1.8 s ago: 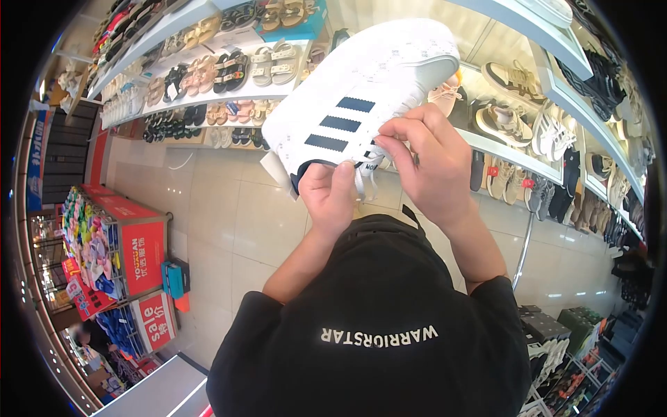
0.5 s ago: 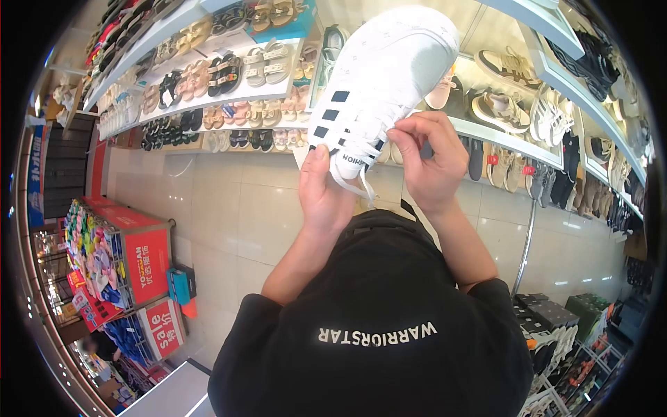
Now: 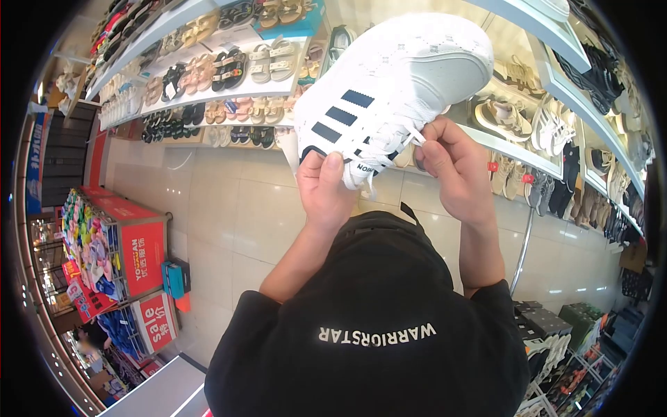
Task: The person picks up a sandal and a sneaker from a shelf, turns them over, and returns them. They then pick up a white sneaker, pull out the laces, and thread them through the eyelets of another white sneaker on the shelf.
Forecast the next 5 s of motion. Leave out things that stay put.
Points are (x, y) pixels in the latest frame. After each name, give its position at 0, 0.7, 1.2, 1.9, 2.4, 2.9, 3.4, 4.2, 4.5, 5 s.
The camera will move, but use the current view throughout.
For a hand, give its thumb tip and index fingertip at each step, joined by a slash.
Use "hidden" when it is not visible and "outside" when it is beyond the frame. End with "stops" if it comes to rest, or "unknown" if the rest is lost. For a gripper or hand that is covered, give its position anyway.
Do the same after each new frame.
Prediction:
white sneaker with dark stripes: (386, 96) (376, 91) (374, 87) (394, 78) (366, 79) (360, 84) (379, 89) (378, 87) (364, 79) (362, 79)
white shoelace: (401, 131) (409, 122) (403, 108) (404, 103) (399, 95) (378, 103) (381, 111) (392, 114) (368, 109) (375, 101)
left hand: (326, 158)/(339, 128) (350, 154)/(356, 140) (345, 150)/(350, 136) (324, 133)/(343, 108) (320, 149)/(323, 121) (318, 143)/(325, 121) (312, 133)/(336, 112) (344, 138)/(354, 130) (325, 122)/(336, 106) (323, 134)/(327, 114)
right hand: (422, 144)/(423, 148) (425, 121)/(438, 114) (417, 115)/(427, 109) (429, 102)/(439, 98) (431, 106)/(430, 108) (390, 111)/(402, 103) (396, 124)/(404, 117) (403, 114)/(410, 110) (408, 135)/(417, 132) (392, 103)/(397, 95)

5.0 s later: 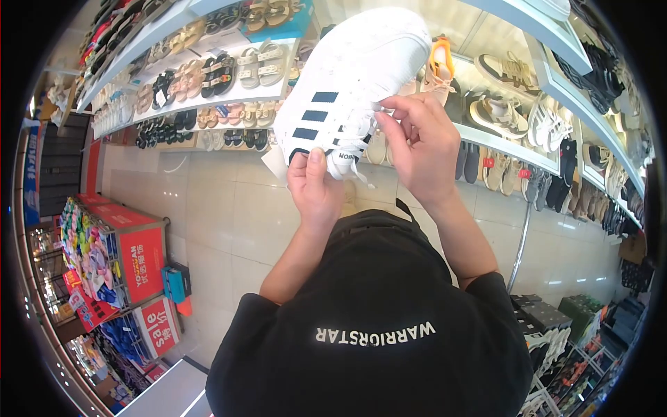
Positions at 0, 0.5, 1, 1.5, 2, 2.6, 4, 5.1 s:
white sneaker with dark stripes: (349, 90) (338, 92) (349, 99) (350, 99) (356, 102) (344, 111) (367, 91) (361, 95)
white shoelace: (363, 117) (359, 114) (365, 126) (366, 127) (371, 129) (359, 142) (371, 127) (365, 130)
left hand: (310, 151)/(315, 129) (304, 157)/(314, 141) (303, 162)/(311, 140) (296, 163)/(309, 134) (296, 162)/(313, 134) (312, 171)/(321, 157) (316, 149)/(328, 123) (314, 144)/(327, 125)
right hand: (381, 118)/(386, 109) (372, 118)/(384, 107) (374, 139)/(386, 139) (384, 152)/(392, 141) (390, 144)/(397, 134) (373, 130)/(378, 125) (380, 137)/(388, 128) (384, 143)/(392, 141)

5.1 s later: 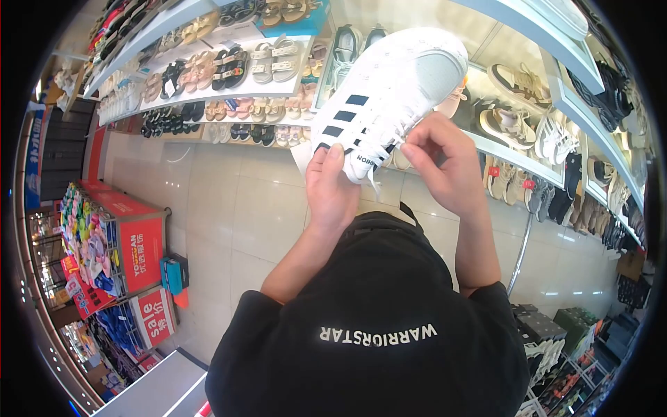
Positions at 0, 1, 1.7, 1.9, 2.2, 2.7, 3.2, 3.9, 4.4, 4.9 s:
white sneaker with dark stripes: (384, 100) (365, 112) (356, 93) (364, 92) (375, 89) (367, 84) (364, 83) (433, 116) hidden hidden
white shoelace: (387, 136) (376, 161) (362, 140) (356, 156) (362, 165) (359, 176) (348, 185) (417, 142) hidden hidden
left hand: (334, 146)/(347, 127) (348, 160)/(353, 174) (317, 153)/(326, 130) (308, 149)/(326, 125) (305, 147)/(329, 120) (310, 147)/(330, 127) (282, 157)/(296, 123) (449, 70)/(383, 73) unknown
right hand: (405, 150)/(413, 148) (385, 147)/(390, 143) (364, 164)/(373, 157) (369, 171)/(375, 163) (379, 184)/(386, 169) (353, 207)/(361, 207) (390, 204)/(398, 188) (456, 192)/(478, 103) unknown

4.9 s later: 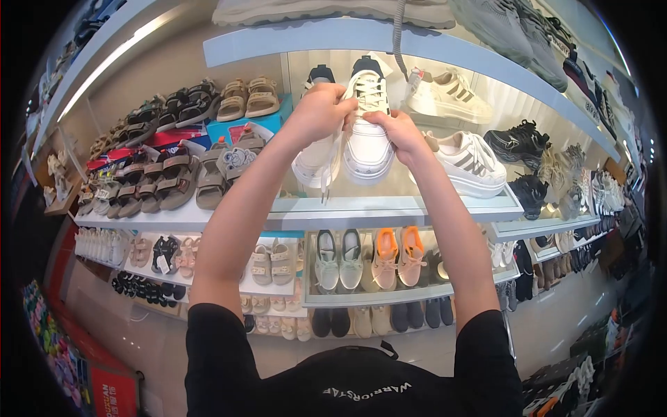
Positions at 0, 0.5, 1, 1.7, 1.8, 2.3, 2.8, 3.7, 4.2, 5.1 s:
white sneaker with dark stripes: (368, 125) (368, 142) (373, 138) stops
white shoelace: (361, 102) (362, 106) (387, 102) (380, 120) (378, 120) (374, 118) (378, 107) (366, 105) (376, 97) (367, 102)
left hand: (356, 104)/(349, 115) (375, 69)/(377, 80) (368, 67)/(379, 77) (376, 106)/(377, 96) (374, 103)/(376, 94) (370, 100)/(375, 95) (373, 68)/(374, 67) (355, 99)/(343, 98) (367, 80)/(370, 87) (368, 78)/(375, 87)
right hand: (367, 115)/(372, 115) (370, 125)/(374, 126) (390, 81)/(389, 78) (392, 117)/(385, 97) (393, 117)/(386, 96) (388, 115)/(383, 97) (386, 83)/(382, 81) (375, 116)/(385, 111) (392, 86)/(397, 93) (378, 94)/(374, 88)

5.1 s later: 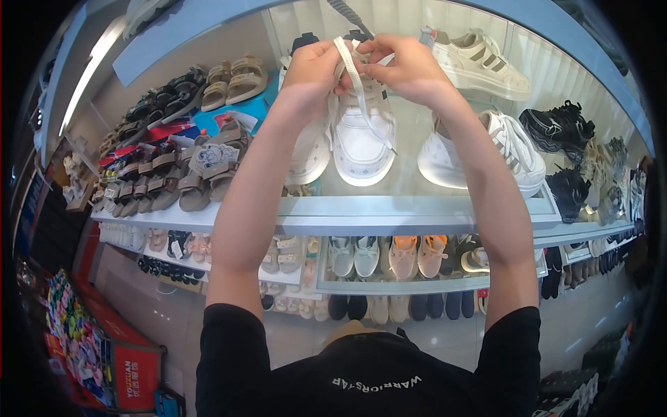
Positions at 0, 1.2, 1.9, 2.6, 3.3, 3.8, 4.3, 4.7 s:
left hand: (348, 42)/(362, 53) (323, 36)/(345, 36) (343, 41)/(366, 42) (357, 55)/(352, 45) (353, 62)/(350, 60) (313, 65)/(312, 67) (324, 73)/(320, 74) (340, 73)/(335, 81)
right hand: (367, 62)/(365, 54) (365, 38)/(370, 38) (406, 70)/(387, 70) (371, 56)/(355, 46) (357, 54)/(359, 49) (423, 40)/(429, 37) (404, 48)/(412, 41) (376, 64)/(386, 58)

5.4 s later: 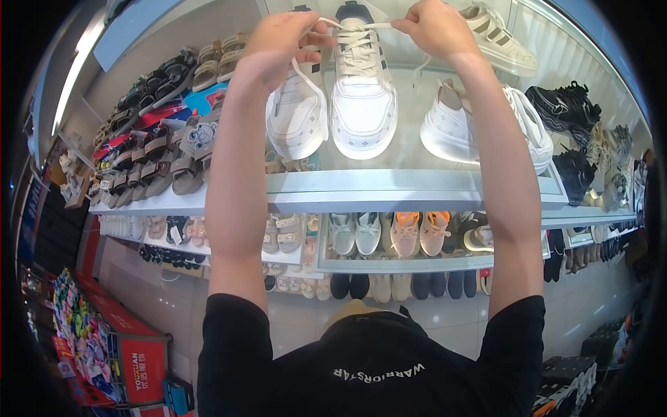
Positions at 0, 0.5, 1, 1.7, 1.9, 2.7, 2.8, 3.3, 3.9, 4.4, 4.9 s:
white shoelace: (355, 33) (364, 37) (361, 44) (358, 52) (356, 52) (360, 46) (360, 46) (361, 46) (363, 45) (362, 35) (355, 39)
left hand: (315, 13)/(326, 30) (359, 17)/(364, 16) (357, 22)/(363, 16) (354, 21)/(347, 14) (359, 25)/(352, 16) (346, 24)/(342, 25) (345, 25)/(341, 24) (348, 25)/(348, 22) (361, 30)/(362, 24) (357, 23)/(361, 25) (341, 18)/(346, 20)
right hand: (397, 24)/(409, 26) (388, 9)/(400, 23) (375, 15)/(379, 4) (360, 25)/(372, 21) (358, 20)/(366, 19) (364, 20)/(372, 27) (364, 20)/(369, 26) (364, 18)/(369, 25) (364, 15)/(368, 23) (362, 10)/(360, 11) (364, 36)/(372, 30)

